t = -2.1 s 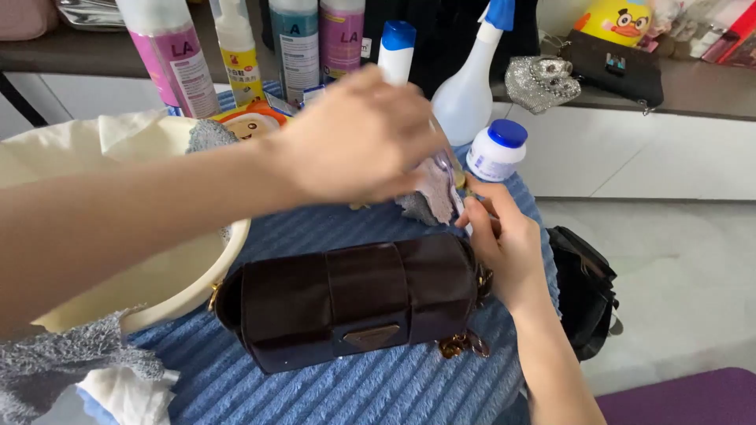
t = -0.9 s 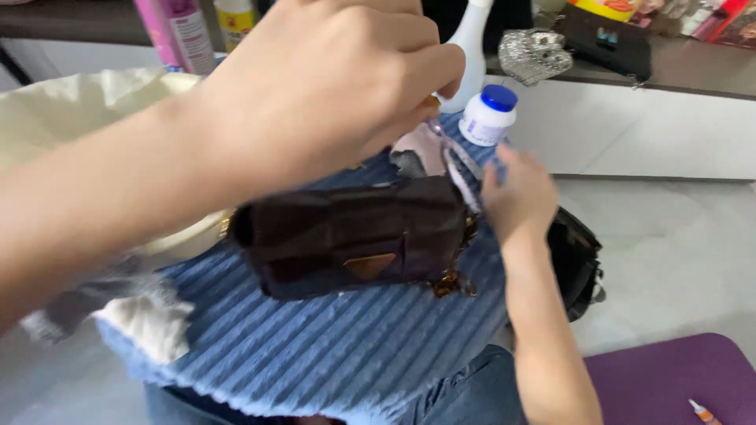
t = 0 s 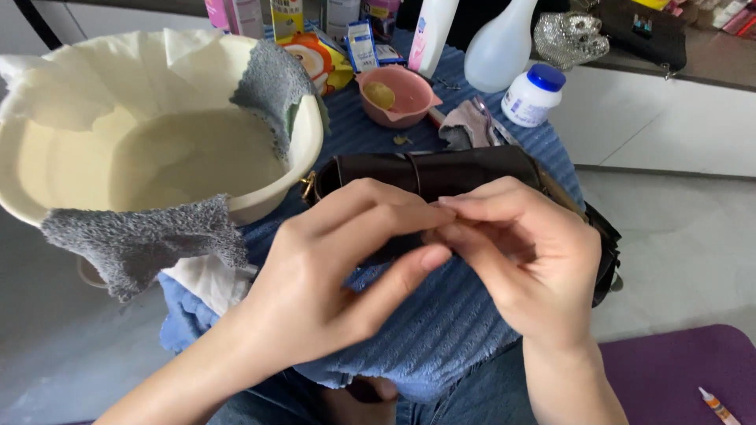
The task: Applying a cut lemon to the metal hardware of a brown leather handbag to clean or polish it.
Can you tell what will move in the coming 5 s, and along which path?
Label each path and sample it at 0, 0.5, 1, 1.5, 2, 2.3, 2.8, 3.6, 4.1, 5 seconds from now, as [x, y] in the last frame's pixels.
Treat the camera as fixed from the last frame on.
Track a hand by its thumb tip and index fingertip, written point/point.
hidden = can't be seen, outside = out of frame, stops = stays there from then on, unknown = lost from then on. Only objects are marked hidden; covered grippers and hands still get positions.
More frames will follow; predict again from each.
brown leather handbag: [425, 195] [425, 195] [432, 203] [427, 211] [431, 191] [426, 194] stops
small lemon piece: [563, 139] [570, 173] [570, 171] [560, 178] [526, 158] [453, 180] [441, 183] [439, 182] [439, 186] [430, 188]
left hand: [435, 254]/[446, 225] [362, 287]/[302, 213] [381, 257]/[331, 190] [370, 234]/[351, 189] [394, 176]/[380, 143] [393, 181]/[385, 152] [394, 185]/[387, 158] stops
right hand: [448, 224]/[450, 209] [567, 181]/[567, 173] [570, 181]/[568, 171] [563, 183]/[562, 175] [537, 154]/[544, 159] [462, 174]/[468, 181] [463, 173]/[452, 181] [449, 172]/[450, 181] [450, 178]/[450, 184] [447, 178]/[441, 184]

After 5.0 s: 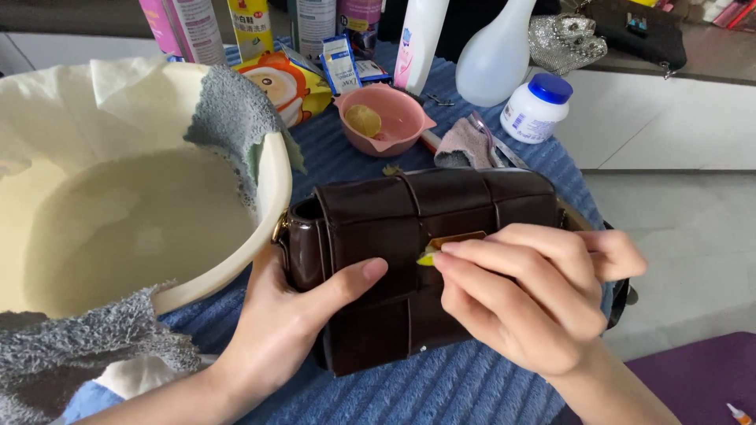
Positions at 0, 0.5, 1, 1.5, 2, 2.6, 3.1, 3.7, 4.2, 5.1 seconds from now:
small lemon piece: [428, 257] [426, 272] [444, 252] [441, 247] [452, 250] [430, 265] [443, 264] [472, 248] [453, 249] [445, 245]
right hand: [452, 253]/[442, 256] [442, 269]/[438, 276] [462, 254]/[460, 257] [462, 242]/[452, 244] [470, 246]/[467, 250] [465, 260]/[431, 264] [477, 252]/[445, 264] [496, 228]/[489, 244] [469, 237]/[467, 245] [470, 241]/[454, 238]

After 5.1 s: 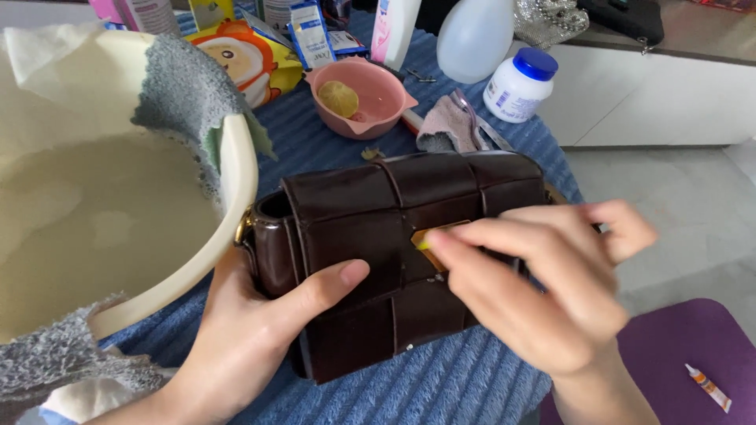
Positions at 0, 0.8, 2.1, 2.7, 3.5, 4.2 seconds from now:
brown leather handbag: [402, 257] [401, 258] [391, 256] [403, 254] [432, 300] [450, 350]
small lemon piece: [424, 242] [460, 227] [427, 277] [459, 261] [616, 257] [622, 306]
left hand: [357, 264]/[343, 211] [358, 263]/[345, 209] [355, 260]/[343, 196] [362, 259]/[349, 195] [387, 336]/[362, 253] outside/[246, 306]
right hand: [452, 237]/[434, 234] [488, 211]/[471, 222] [452, 265]/[436, 266] [473, 260]/[457, 276] [606, 255]/[589, 265] [629, 297]/[608, 308]

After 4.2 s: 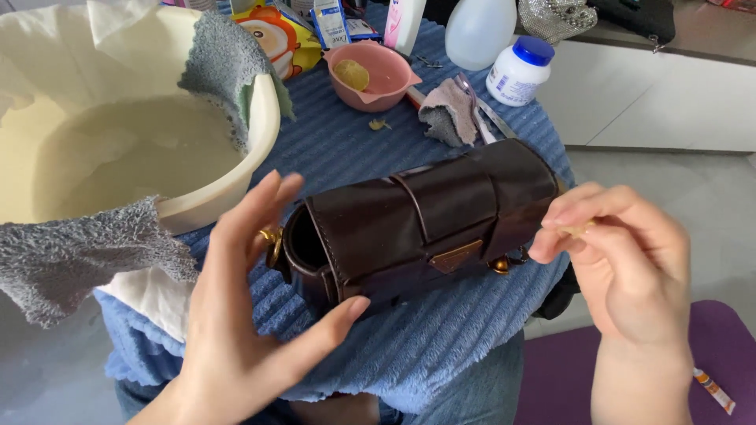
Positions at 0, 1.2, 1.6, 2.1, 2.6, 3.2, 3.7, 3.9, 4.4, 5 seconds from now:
brown leather handbag: [419, 230] [419, 230] [469, 199] [451, 188] [455, 164] [455, 164] [428, 167] [403, 167] [359, 176] [376, 172]
left hand: [354, 306]/[272, 180] [452, 305]/[461, 144] [442, 213]/[480, 146] [391, 184]/[441, 154] [483, 317]/[485, 268] [572, 313]/[554, 284] [487, 324]/[447, 330] [430, 323]/[377, 332] [376, 347]/[407, 330] [378, 335]/[360, 323]
right hand: [581, 223]/[560, 229] [572, 150]/[560, 146] [565, 161]/[545, 159] [530, 180]/[515, 178] [518, 191]/[503, 191] [515, 198]/[505, 196] [504, 199]/[490, 197] [497, 204]/[480, 201] [490, 201]/[479, 199] [495, 212]/[503, 205]

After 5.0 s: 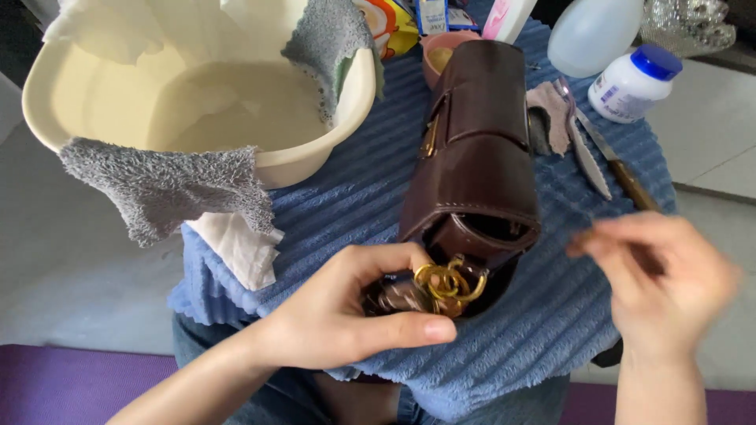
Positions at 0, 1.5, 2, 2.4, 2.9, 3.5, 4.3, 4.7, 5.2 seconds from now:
brown leather handbag: [475, 159] [454, 141] [459, 140] [459, 141] [457, 140] [456, 140] [454, 140] [448, 141] [444, 140]
small lemon piece: hidden [445, 260] [442, 267] [452, 281] [452, 278] [436, 266] [432, 274] [435, 274] [439, 275]
left hand: [449, 329]/[428, 312] [408, 260]/[414, 253] [405, 252]/[409, 250] [404, 250]/[409, 245] [409, 255]/[412, 254] [403, 257]/[405, 251] [407, 261]/[409, 255] [405, 273]/[409, 261] [405, 307]/[389, 268]
right hand: [588, 230]/[600, 224] [461, 242]/[457, 234] [460, 253]/[449, 250] [464, 258]/[457, 264] [463, 262]/[455, 261] [458, 260]/[442, 246] [430, 276]/[438, 254] [440, 269]/[439, 253] [440, 278]/[445, 261]

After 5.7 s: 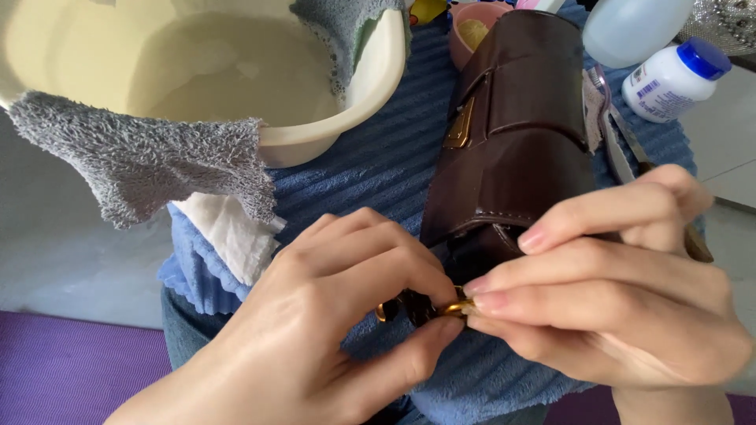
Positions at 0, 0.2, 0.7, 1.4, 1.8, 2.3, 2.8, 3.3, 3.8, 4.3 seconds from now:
small lemon piece: [470, 308] [489, 309] [485, 317] [503, 328] [492, 328] [505, 328] [507, 324] [503, 328] stops
left hand: [460, 328]/[453, 305] [468, 333]/[466, 313] [468, 331]/[464, 307] [471, 333]/[472, 302] [466, 332]/[465, 323] [454, 356]/[462, 348] [482, 333]/[463, 293] [480, 330]/[466, 310] [468, 355]/[463, 306] [459, 340]/[450, 318]
right hand: [483, 308]/[487, 291] [503, 313]/[500, 294] [492, 318]/[483, 284] [507, 323]/[494, 292] [494, 322]/[493, 289] [499, 318]/[495, 290] [497, 315]/[501, 289] [492, 320]/[479, 298] [496, 323]/[490, 300] [502, 325]/[495, 301]

